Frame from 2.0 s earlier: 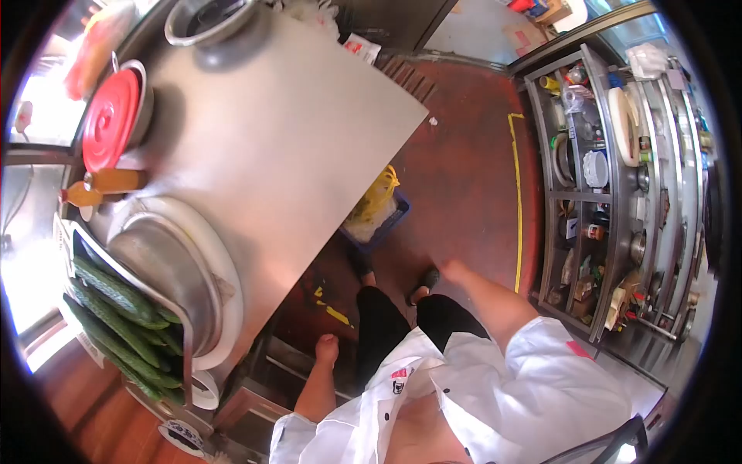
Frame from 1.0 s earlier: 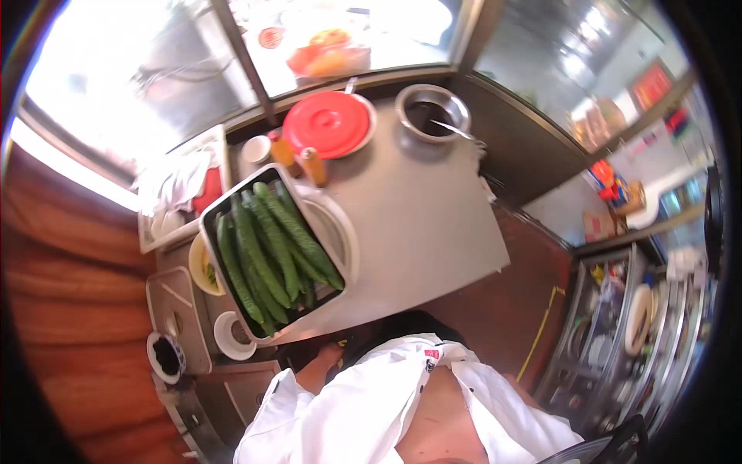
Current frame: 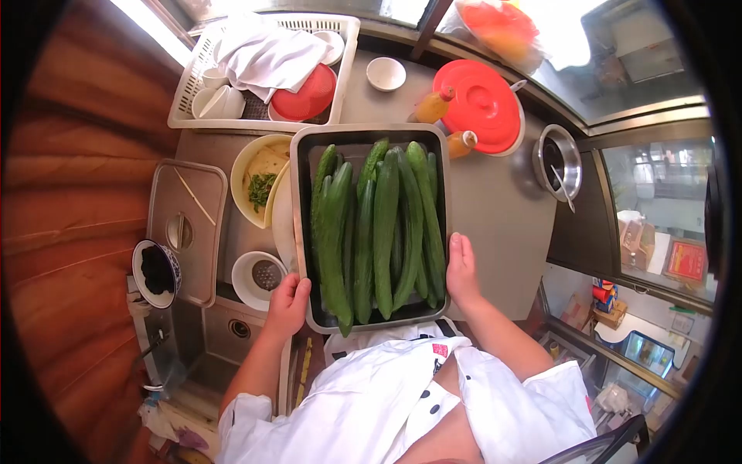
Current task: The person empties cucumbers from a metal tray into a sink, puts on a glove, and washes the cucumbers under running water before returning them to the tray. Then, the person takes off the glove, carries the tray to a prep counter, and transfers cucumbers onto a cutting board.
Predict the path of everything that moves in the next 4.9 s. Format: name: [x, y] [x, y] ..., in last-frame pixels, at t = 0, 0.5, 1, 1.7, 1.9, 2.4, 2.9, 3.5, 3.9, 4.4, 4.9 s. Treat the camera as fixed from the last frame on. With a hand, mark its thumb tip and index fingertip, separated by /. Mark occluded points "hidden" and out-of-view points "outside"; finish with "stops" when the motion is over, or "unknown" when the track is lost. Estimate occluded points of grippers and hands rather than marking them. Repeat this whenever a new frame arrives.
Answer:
rectangular metal tray: [371, 226] [370, 258] [323, 372] [229, 394] [223, 377] [209, 374] [208, 397] [226, 362] [217, 363] [222, 354] [226, 343]
left hand: [308, 281]/[306, 288] [314, 318]/[317, 317] [328, 423]/[324, 416] [253, 430]/[242, 420] [241, 413]/[233, 405] [232, 393]/[229, 395] [229, 420]/[225, 420] [239, 399]/[241, 397] [196, 391]/[192, 388] [162, 363]/[170, 360] [175, 357]/[177, 353]
right hand: [456, 237]/[446, 242] [445, 269]/[435, 273] [365, 370]/[369, 369] [235, 386]/[240, 377] [256, 370]/[259, 363] [186, 346]/[183, 334] [176, 338]/[175, 333] [236, 351]/[240, 333] [232, 369]/[229, 358] [240, 374]/[234, 364] [243, 366]/[240, 357]

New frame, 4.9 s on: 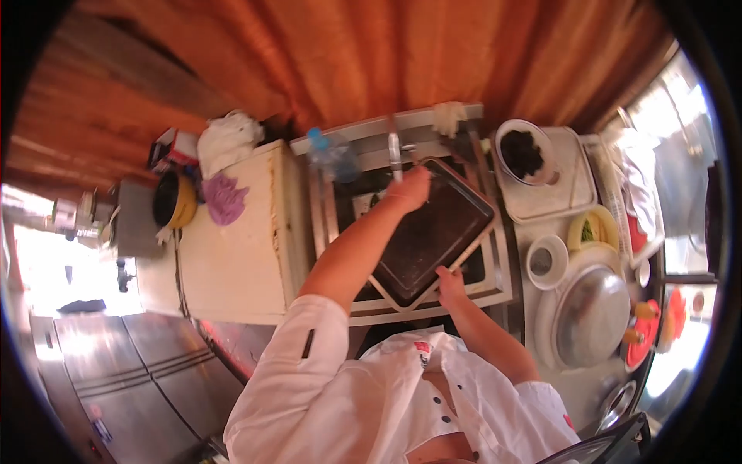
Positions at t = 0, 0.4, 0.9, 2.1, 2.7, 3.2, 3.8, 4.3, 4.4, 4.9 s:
rectangular metal tray: [431, 234] [418, 232] [427, 228] [337, 259] [411, 240] [398, 238] [338, 253] [330, 268] [332, 270] [301, 283]
left hand: [424, 179]/[421, 179] [402, 175]/[412, 185] [401, 198]/[403, 184] [312, 279]/[300, 262] [359, 276]/[360, 268] [345, 271]/[345, 262] [313, 299]/[306, 292] [312, 341]/[308, 343] [318, 349]/[313, 343] [283, 348]/[272, 340]
right hand: [437, 268]/[438, 259] [435, 268]/[438, 257] [436, 269]/[440, 256] [449, 295]/[444, 294] [482, 327]/[478, 327] [479, 337]/[476, 336] [467, 298]/[462, 302] [404, 209]/[402, 215] [390, 201]/[388, 209] [388, 190]/[385, 197]

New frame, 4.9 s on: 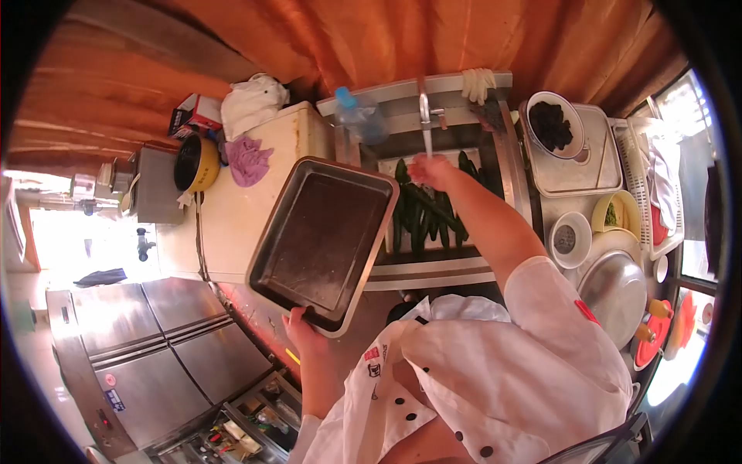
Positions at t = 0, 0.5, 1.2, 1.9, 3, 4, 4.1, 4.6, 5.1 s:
rectangular metal tray: [323, 244] [290, 236] [287, 229] stops
left hand: [302, 309]/[291, 302] [289, 298]/[291, 294] [386, 259]/[386, 246] [448, 195]/[467, 199] [393, 242]/[396, 240] [395, 257]/[401, 250] [394, 262]/[399, 254] [425, 284]/[424, 278] [432, 292]/[426, 286]
right hand: [416, 152]/[412, 160] [440, 130]/[433, 150] [469, 86]/[485, 95] [479, 212]/[470, 196] [405, 233]/[405, 236] [418, 235]/[418, 240] [421, 232]/[421, 237] [446, 231]/[423, 215] [467, 224]/[454, 211]

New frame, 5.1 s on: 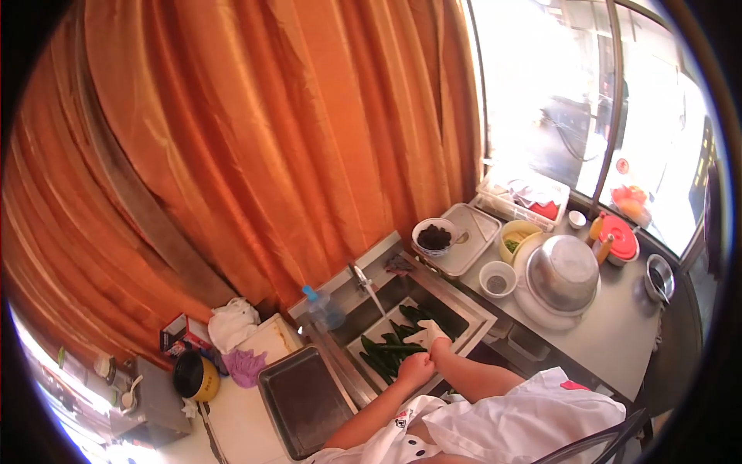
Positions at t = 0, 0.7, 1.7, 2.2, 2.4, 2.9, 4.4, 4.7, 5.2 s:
long green cucumber: [398, 348] [398, 348] [398, 348] [398, 348] [398, 348] [405, 344] [389, 306] [399, 341] [394, 351]
left hand: [433, 362]/[427, 365] [434, 354]/[426, 357] [430, 355]/[425, 358] [370, 297]/[374, 302] [394, 307]/[392, 311] [383, 345]/[380, 342] [380, 313]/[386, 316] [393, 336]/[392, 343] [382, 348]/[391, 354]
right hand: [424, 320]/[413, 323] [422, 314]/[421, 306] [425, 304]/[415, 320] [424, 321]/[424, 329] [420, 326]/[420, 334] [410, 331]/[412, 343] [382, 306]/[381, 312] [392, 324]/[388, 319] [389, 314]/[386, 321]

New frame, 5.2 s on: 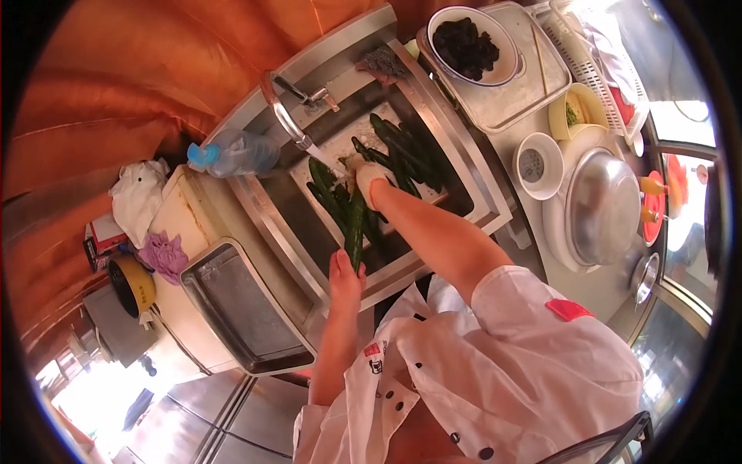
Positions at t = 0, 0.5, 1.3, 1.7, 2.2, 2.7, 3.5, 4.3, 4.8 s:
long green cucumber: [356, 226] [357, 237] [352, 234] [332, 264] [224, 318] stops
long green cucumber: hidden hidden hidden hidden [398, 153] [364, 183] [364, 206] [353, 217] [341, 209]
left hand: [338, 249]/[352, 254] [336, 279]/[347, 281] [346, 289]/[330, 277] [326, 320]/[314, 310] [251, 356]/[237, 353] [356, 219]/[345, 208] [357, 235]/[359, 228] [320, 280]/[331, 268] [314, 275]/[322, 272]
right hand: [354, 156]/[347, 168] [363, 171]/[357, 179] [372, 168]/[368, 178] [389, 169]/[384, 164] [422, 183]/[426, 178] [366, 183]/[365, 197] [344, 146]/[343, 159] [347, 164]/[342, 182] [332, 163]/[330, 179]

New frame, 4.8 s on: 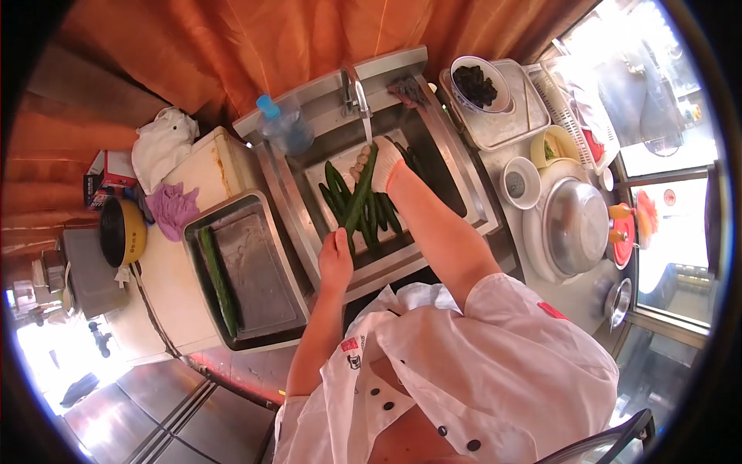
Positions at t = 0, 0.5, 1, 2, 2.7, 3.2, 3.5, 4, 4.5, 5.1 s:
long green cucumber: [359, 195] [310, 230] [230, 279] stops
long green cucumber: hidden hidden [406, 173] [368, 180] [382, 155] [361, 199] [357, 196] [359, 197] [333, 211] [246, 232]
left hand: [340, 230]/[342, 235] [293, 264]/[286, 265] [265, 274]/[251, 264] [369, 195]/[362, 192] [378, 156]/[370, 165] [362, 192]/[359, 205] [354, 197]/[356, 211] [343, 232]/[348, 239] [326, 252]/[314, 247] [288, 270]/[277, 258]
right hand: [372, 142]/[372, 150] [395, 181]/[403, 182] [405, 193]/[413, 184] [361, 162]/[358, 169] [389, 150]/[375, 163] [356, 169]/[347, 178] [356, 168]/[349, 176] [370, 148]/[368, 155] [385, 169]/[378, 182] [391, 190]/[396, 180]

